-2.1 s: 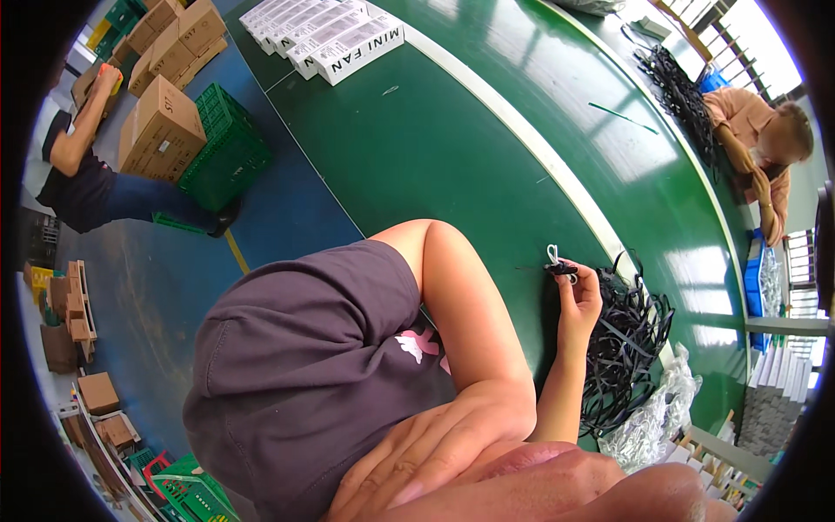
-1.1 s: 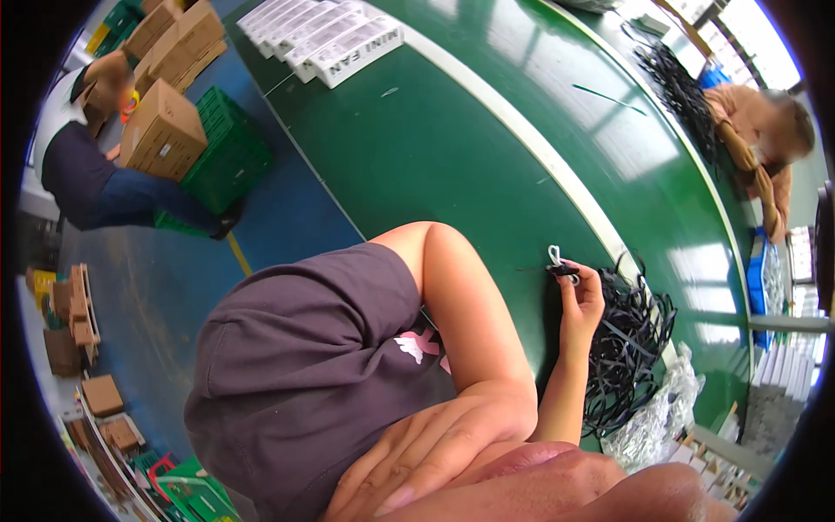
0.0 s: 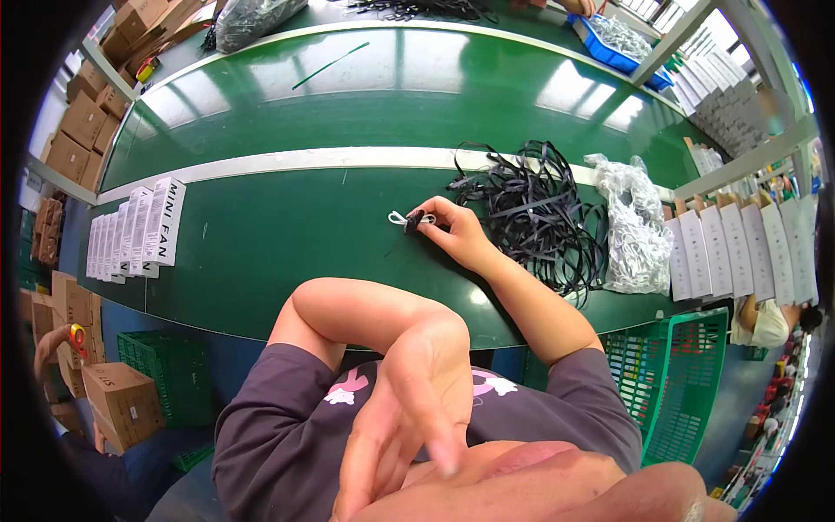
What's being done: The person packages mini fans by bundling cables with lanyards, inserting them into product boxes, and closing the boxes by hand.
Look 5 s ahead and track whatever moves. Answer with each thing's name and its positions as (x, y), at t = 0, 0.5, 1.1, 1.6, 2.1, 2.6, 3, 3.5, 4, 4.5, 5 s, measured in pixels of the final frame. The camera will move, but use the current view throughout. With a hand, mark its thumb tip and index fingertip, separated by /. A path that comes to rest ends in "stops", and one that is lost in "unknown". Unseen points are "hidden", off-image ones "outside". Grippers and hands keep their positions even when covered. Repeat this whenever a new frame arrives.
left hand: (457, 487)/outside (441, 508)/outside (398, 515)/outside unknown

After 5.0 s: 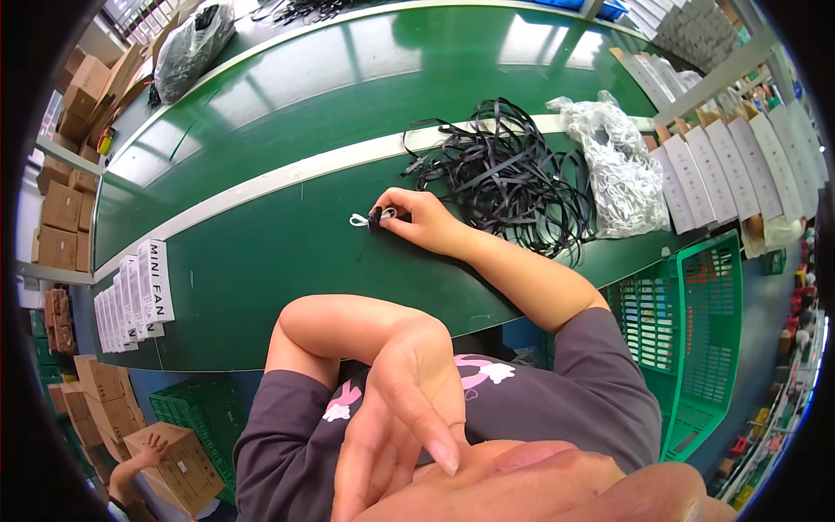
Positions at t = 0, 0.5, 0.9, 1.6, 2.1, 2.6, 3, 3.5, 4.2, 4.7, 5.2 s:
white cable bundled with black lanyard: (373, 218) (376, 218) (377, 217) (381, 215) (388, 209) (395, 204) (395, 208) (395, 209) (402, 208) (380, 217) (376, 221)
left hand: (458, 482)/outside (469, 483)/outside (470, 476)/outside (479, 487)/outside (266, 465)/(171, 452) (469, 494)/(520, 497) (469, 499)/(538, 495) (490, 509)/(572, 489) (523, 471)/(628, 436) (492, 103)/(500, 90) (502, 126)/(497, 118)
right hand: (384, 222)/(379, 213) (386, 223)/(381, 212) (386, 222)/(382, 210) (392, 220)/(383, 210) (406, 211)/(397, 203) (403, 208)/(395, 198) (402, 210)/(395, 202) (403, 211)/(394, 201) (409, 212)/(399, 202) (395, 215)/(385, 206) (386, 219)/(378, 211)

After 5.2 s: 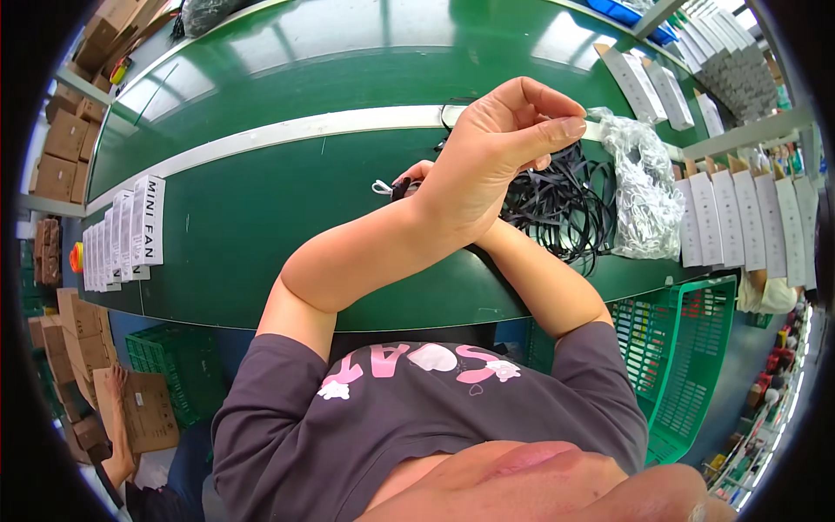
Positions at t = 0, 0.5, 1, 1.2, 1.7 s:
white mini fan box with open flap: (635, 85) (635, 85) (635, 85) (622, 76) (563, 62)
left hand: (577, 124)/(570, 115) (586, 160)/(573, 148) (623, 105)/(625, 91) (636, 111)/(639, 95) (568, 71)/(569, 25)
right hand: (408, 189)/(401, 180) (397, 189)/(392, 180) (386, 186)/(379, 170) (385, 178)/(383, 148) (378, 193)/(369, 170)

